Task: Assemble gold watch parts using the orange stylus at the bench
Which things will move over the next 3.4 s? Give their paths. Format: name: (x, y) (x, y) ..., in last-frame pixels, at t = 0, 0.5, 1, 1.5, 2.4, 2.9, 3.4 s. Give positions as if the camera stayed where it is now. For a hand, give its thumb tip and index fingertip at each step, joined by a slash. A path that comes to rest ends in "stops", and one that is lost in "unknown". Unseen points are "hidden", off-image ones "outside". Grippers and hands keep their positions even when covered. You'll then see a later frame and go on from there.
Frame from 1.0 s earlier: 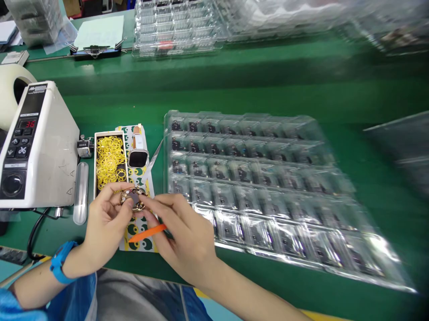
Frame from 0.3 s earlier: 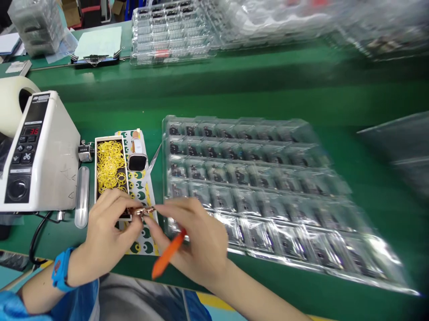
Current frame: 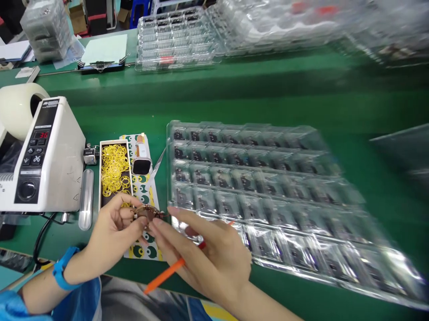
orange stylus: (179, 249) (175, 248) (176, 251) (187, 264) (191, 255) (187, 251) (183, 248)
gold watch case: (147, 215) (144, 219) (144, 220) (136, 223) (134, 216) (134, 227) (134, 240)
left hand: (153, 220)/(140, 211) (146, 222)/(152, 211) (146, 222)/(152, 211) (151, 222)/(139, 219) (140, 215)/(149, 213) (31, 230)/(57, 224) (21, 235)/(28, 253)

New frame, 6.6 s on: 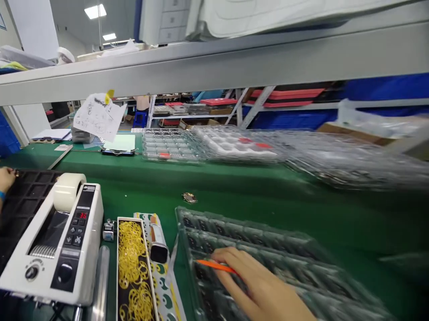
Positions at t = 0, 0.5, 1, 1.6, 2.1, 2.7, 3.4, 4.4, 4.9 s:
orange stylus: (225, 268) outside outside outside outside outside outside outside outside
gold watch case: hidden outside (154, 297) (168, 311) (164, 317) outside outside (138, 286) outside
left hand: (18, 163)/(13, 168) outside (150, 305)/(153, 273) (165, 317)/(164, 283) (168, 320)/(166, 290) outside/(175, 311) outside/(164, 294) (145, 299)/(133, 261) outside
right hand: (214, 266)/(208, 266) (263, 316)/(207, 309) outside outside outside outside outside outside outside

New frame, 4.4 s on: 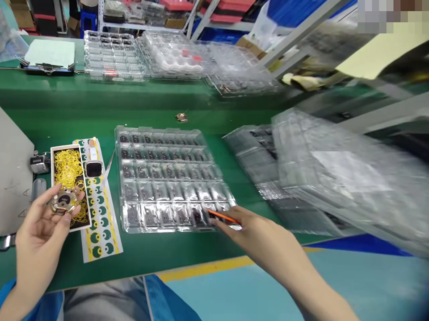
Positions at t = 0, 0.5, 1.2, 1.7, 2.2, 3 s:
orange stylus: (223, 217) (174, 221) (144, 213) (133, 207) (128, 215) (120, 212)
gold watch case: (65, 202) (109, 212) (96, 216) (102, 217) (100, 216) (99, 215)
small dark watch component: (205, 216) (135, 231) (109, 210) (102, 219) (102, 217) (98, 215)
left hand: (71, 208)/(59, 185) (121, 235)/(124, 232) (97, 224)/(104, 198) (102, 230)/(108, 202) (102, 230)/(110, 203) (107, 214)/(105, 204)
right hand: (211, 213)/(219, 220) (132, 227)/(141, 232) (117, 209)/(110, 218) (106, 214)/(109, 225) (109, 210)/(107, 219) (106, 208)/(106, 208)

